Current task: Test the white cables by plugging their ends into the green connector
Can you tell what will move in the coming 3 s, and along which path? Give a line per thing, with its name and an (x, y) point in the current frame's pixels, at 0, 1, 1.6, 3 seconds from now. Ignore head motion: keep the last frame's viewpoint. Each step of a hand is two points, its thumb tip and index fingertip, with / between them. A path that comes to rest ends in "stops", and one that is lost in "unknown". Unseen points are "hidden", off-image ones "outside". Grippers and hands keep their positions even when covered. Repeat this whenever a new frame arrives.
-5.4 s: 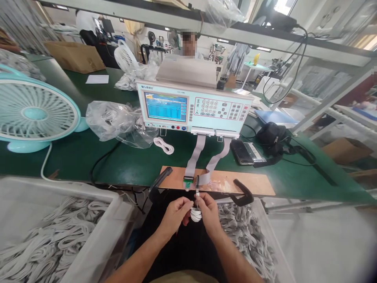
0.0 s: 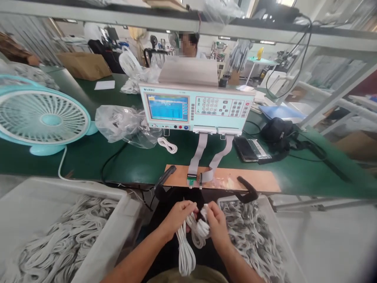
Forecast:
coiled white cable: (194, 233) (196, 237) (191, 233) (199, 207)
coiled white cable: (185, 252) (181, 266) (186, 266) (182, 232)
left hand: (197, 203)/(196, 214) (199, 222)/(198, 221) (197, 215)/(192, 221) (190, 194)/(190, 204)
right hand: (207, 205)/(209, 215) (199, 229)/(199, 233) (197, 229)/(193, 232) (199, 192)/(199, 198)

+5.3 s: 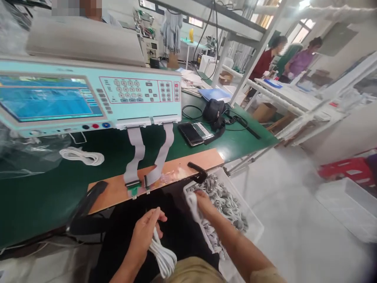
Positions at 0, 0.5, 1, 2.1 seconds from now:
coiled white cable: (163, 253) (166, 243) (146, 225) (150, 216)
left hand: (162, 207)/(165, 216) (159, 207)/(164, 211) (149, 216)/(147, 218) (136, 204)/(143, 211)
right hand: (193, 191)/(195, 197) (164, 233)/(160, 233) (156, 208)/(154, 210) (146, 197)/(149, 201)

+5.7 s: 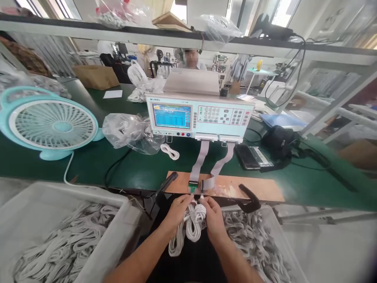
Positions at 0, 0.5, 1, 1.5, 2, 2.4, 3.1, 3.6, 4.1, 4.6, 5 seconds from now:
coiled white cable: (192, 224) (204, 251) (201, 242) (198, 225) (200, 217) (201, 217) (197, 216) stops
coiled white cable: (177, 239) (184, 262) (186, 262) (184, 244) (185, 241) (179, 243) (179, 237) (177, 235) (184, 234) (177, 235) (178, 240)
left hand: (195, 196)/(194, 206) (201, 228)/(202, 216) (197, 232)/(199, 226) (199, 214)/(198, 211) (198, 207)/(197, 206) (199, 207)/(198, 211) (193, 201)/(193, 211) (194, 198)/(191, 210) (194, 198)/(195, 207) (195, 195)/(194, 206) (195, 194)/(193, 207)
right hand: (200, 200)/(200, 207) (247, 234)/(247, 230) (205, 230)/(205, 231) (200, 211)/(202, 214) (202, 201)/(198, 205) (202, 202)/(198, 205) (200, 199)/(199, 203) stops

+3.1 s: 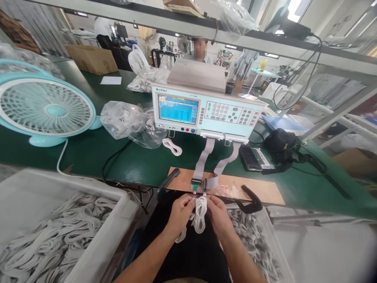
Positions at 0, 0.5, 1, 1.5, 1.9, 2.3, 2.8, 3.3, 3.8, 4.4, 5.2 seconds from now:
coiled white cable: (200, 214) (199, 212) (200, 212) (199, 213) (199, 213) (201, 224) hidden hidden hidden hidden hidden
coiled white cable: (181, 234) (179, 232) (186, 232) (179, 232) (180, 237) (181, 242) (201, 247) (199, 231) (190, 233) (201, 214) (201, 213)
left hand: (196, 199)/(195, 209) (197, 196)/(193, 208) (197, 196)/(197, 205) (199, 193)/(196, 204) (198, 192)/(196, 205) (202, 201)/(200, 211) (210, 209)/(208, 216) (206, 221)/(202, 223) (197, 217)/(195, 220) (200, 202)/(199, 203) (195, 197)/(196, 205)
right hand: (204, 198)/(202, 201) (204, 197)/(201, 200) (204, 197)/(201, 199) (203, 198)/(200, 197) (205, 198)/(201, 199) (203, 204)/(204, 213) (239, 238)/(237, 237) (204, 224)/(203, 230) (195, 231)/(190, 230) (206, 200)/(203, 205) (205, 197)/(203, 202)

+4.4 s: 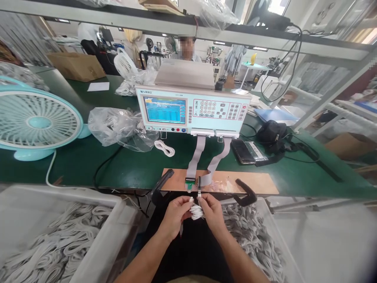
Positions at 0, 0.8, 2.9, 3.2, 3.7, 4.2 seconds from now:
bunch of coiled white cables: hidden hidden outside outside outside (63, 261)
left hand: (195, 200)/(194, 201) (189, 196)/(191, 204) outside outside unknown

